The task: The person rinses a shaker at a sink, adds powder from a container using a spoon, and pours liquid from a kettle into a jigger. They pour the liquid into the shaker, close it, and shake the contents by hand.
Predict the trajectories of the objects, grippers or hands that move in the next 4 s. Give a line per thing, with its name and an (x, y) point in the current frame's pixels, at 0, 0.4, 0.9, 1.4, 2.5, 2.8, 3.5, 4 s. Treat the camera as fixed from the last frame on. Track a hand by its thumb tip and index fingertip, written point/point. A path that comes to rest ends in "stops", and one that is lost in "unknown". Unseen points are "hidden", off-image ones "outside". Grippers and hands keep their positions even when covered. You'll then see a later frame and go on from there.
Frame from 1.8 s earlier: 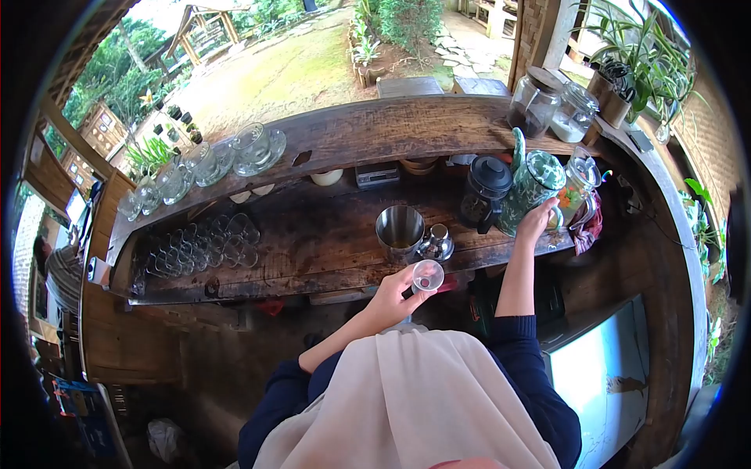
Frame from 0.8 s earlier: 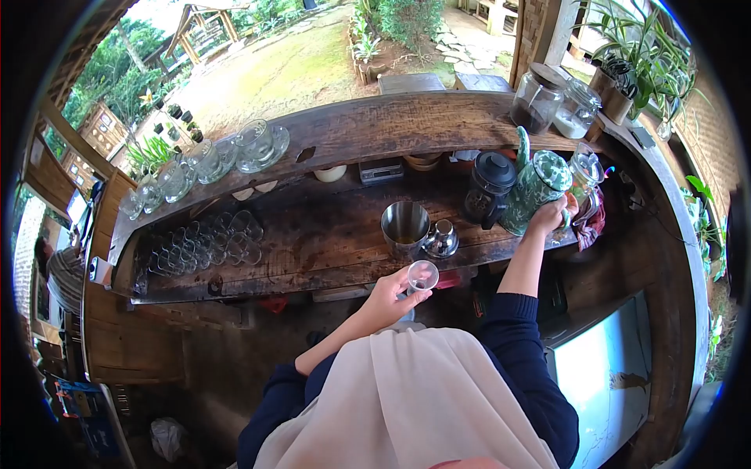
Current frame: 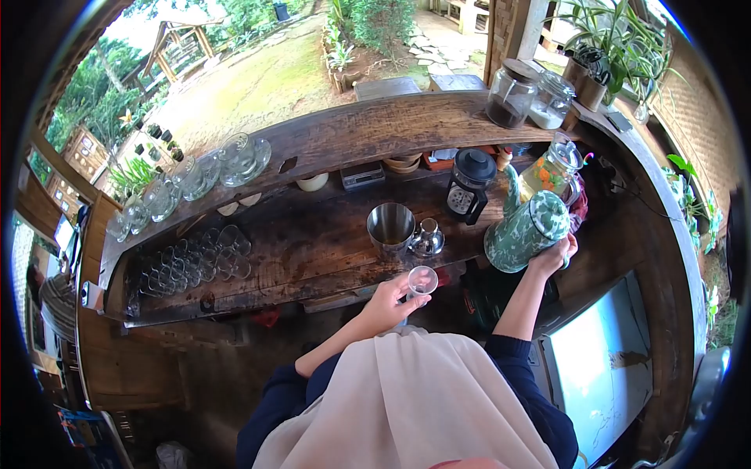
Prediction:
green and white enamel kettle: (526, 232) (519, 261) (498, 293) (494, 287) (485, 292) stops
clear plastic jigger: (421, 281) (428, 280) (417, 282) (410, 288) (400, 297) stops
left hand: (426, 300)/(426, 275) (432, 298)/(435, 274) (422, 297)/(423, 270) (414, 303)/(416, 275) (404, 309)/(408, 284) stops
right hand: (568, 234)/(567, 233) (580, 261)/(564, 250) (560, 267)/(545, 246) (536, 261)/(541, 232) (519, 264)/(537, 227) (517, 263)/(534, 227) (514, 263)/(535, 225) (509, 260)/(531, 222)

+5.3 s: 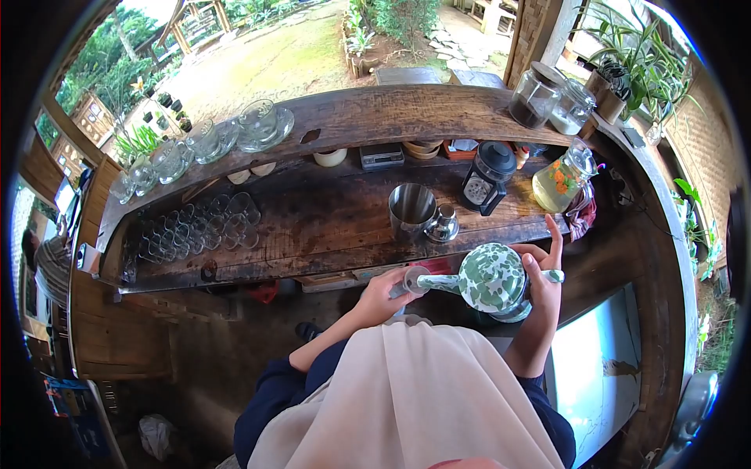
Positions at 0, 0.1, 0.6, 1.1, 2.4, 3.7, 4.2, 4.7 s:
green and white enamel kettle: (492, 281) (492, 281) (498, 280) (515, 272) (544, 203) (534, 185) stops
clear plastic jigger: (413, 281) (413, 281) (417, 281) (439, 264) (467, 238) (461, 250) (428, 258) (402, 256)
left hand: (419, 295)/(419, 272) (419, 295)/(419, 271) (422, 294)/(422, 272) (442, 278)/(447, 254) (469, 256)/(471, 233) (458, 268)/(468, 241) (426, 276)/(436, 249) (396, 276)/(409, 248)
right hand: (525, 254)/(548, 218) (526, 254)/(548, 217) (532, 253)/(553, 219) (563, 245)/(566, 225) (594, 205)/(593, 205) (563, 201)/(552, 196) (444, 271)/(462, 236) (396, 274)/(407, 243)

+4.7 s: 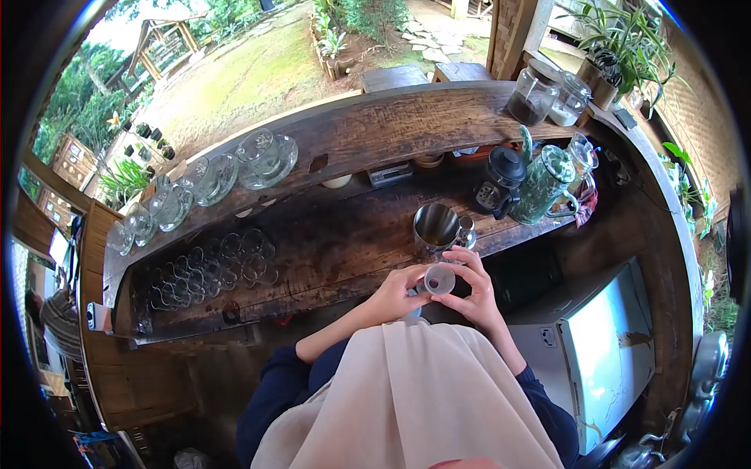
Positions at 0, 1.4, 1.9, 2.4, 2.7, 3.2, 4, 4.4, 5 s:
clear plastic jigger: (437, 280) (435, 274) (463, 246) (460, 215) (457, 213) (452, 213) (552, 204) (526, 213) (516, 215)
left hand: (433, 299)/(441, 270) (425, 299)/(427, 266) (400, 270)/(396, 262) (395, 267)/(393, 262) (394, 268)/(393, 263) (394, 268)/(393, 263) (396, 269)/(395, 264) (398, 270)/(396, 266) (401, 269)/(397, 255)
right hand: (435, 299)/(441, 268) (432, 290)/(439, 257) (457, 258)/(469, 230) (460, 228)/(462, 198) (458, 223)/(443, 206) (449, 224)/(432, 216) (542, 205)/(564, 190) (520, 213)/(537, 209) (517, 220)/(546, 214)

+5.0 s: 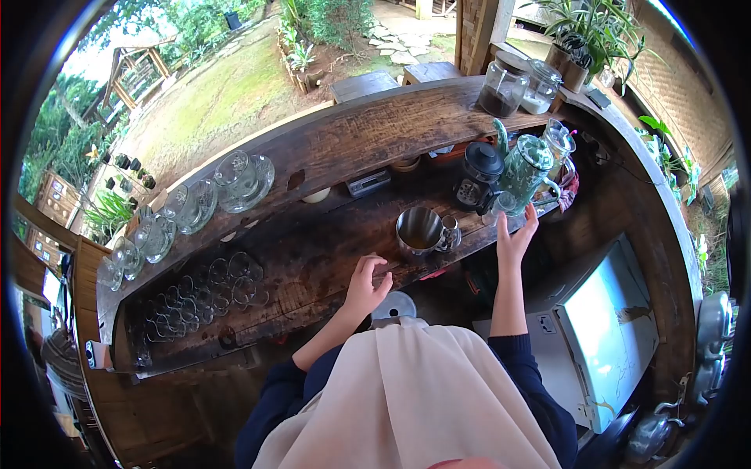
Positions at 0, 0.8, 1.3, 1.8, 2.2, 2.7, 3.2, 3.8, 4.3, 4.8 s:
steel shaker cup: (419, 232) (404, 247) (344, 273) (321, 288) (319, 292) (313, 292) hidden hidden hidden (321, 287)
steel shaker lid: (449, 232) (444, 228) (366, 228) (308, 277) (307, 281) (309, 278) (316, 276) (311, 274) (313, 269) (310, 279)
left hand: (390, 276)/(384, 262) (415, 272)/(388, 227) (367, 296)/(330, 254) (347, 300)/(308, 263) (347, 301)/(309, 263) (286, 287)/(262, 257) (322, 266)/(324, 254) (321, 268)/(319, 257) (325, 274)/(311, 252) (351, 296)/(311, 257)
right hand: (499, 214)/(528, 203) (432, 232)/(443, 215) (369, 231)/(373, 201) (317, 284)/(304, 251) (314, 289)/(302, 257) (309, 291)/(300, 256) (315, 286)/(307, 263) (317, 280)/(306, 263) (315, 283)/(308, 261) (318, 281)/(308, 253)

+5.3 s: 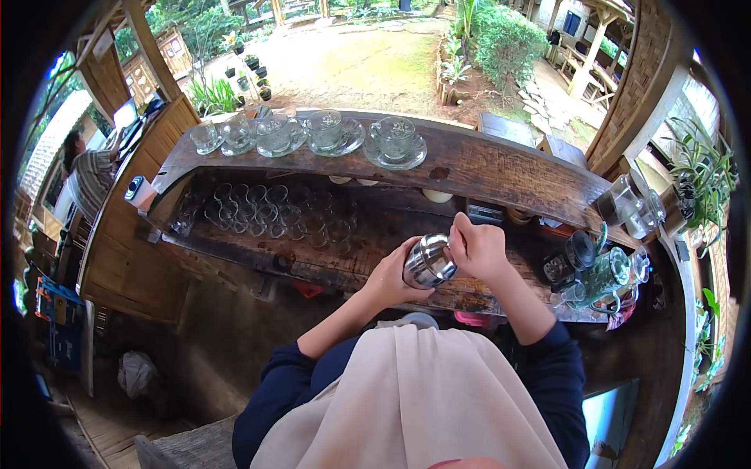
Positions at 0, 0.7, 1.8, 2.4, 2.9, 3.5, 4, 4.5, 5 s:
steel shaker cup: (420, 270) (450, 269) (443, 270) (430, 268) (426, 261) (432, 262) (459, 211) (655, 339) (713, 342)
steel shaker lid: (438, 256) (481, 238) (470, 226) (451, 227) (456, 224) (457, 222) (532, 225) (576, 438) (637, 420)
left hand: (431, 292)/(420, 238) (439, 295)/(439, 240) (442, 305)/(450, 260) (441, 299)/(430, 249) (435, 296)/(424, 239) (442, 299)/(431, 245) (429, 212)/(437, 188) (624, 175)/(655, 177) (717, 190)/(729, 229)
right hand: (449, 233)/(458, 235) (485, 227)/(477, 218) (474, 211)/(465, 203) (445, 209)/(451, 199) (450, 201)/(454, 196) (453, 199)/(456, 194) (533, 236)/(553, 208) (595, 389)/(644, 414) unknown

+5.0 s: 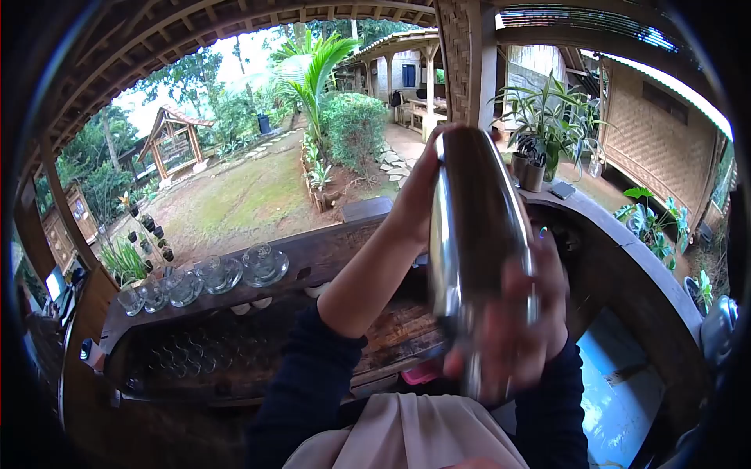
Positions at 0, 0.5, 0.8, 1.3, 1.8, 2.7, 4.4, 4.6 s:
steel shaker cup: (479, 223) (494, 203) (496, 234) (323, 251) (174, 282) (144, 287) (165, 289) (137, 293)
steel shaker lid: (487, 334) (507, 283) (501, 342) (323, 360) (176, 358) (153, 340) (179, 296) (150, 348)
left hand: (434, 135)/(479, 140) (455, 151)/(480, 143) (453, 175)/(491, 143) (270, 216)/(330, 136) (141, 261)/(164, 217) (137, 268)/(156, 255) (168, 271)/(184, 264) (129, 286)/(145, 261)
right hand: (463, 274)/(496, 257) (482, 264)/(513, 222) (472, 237)/(504, 199) (329, 365)/(358, 423) (201, 380)/(177, 384) (151, 355)/(134, 343) (166, 317)/(161, 296) (144, 342)/(135, 322)

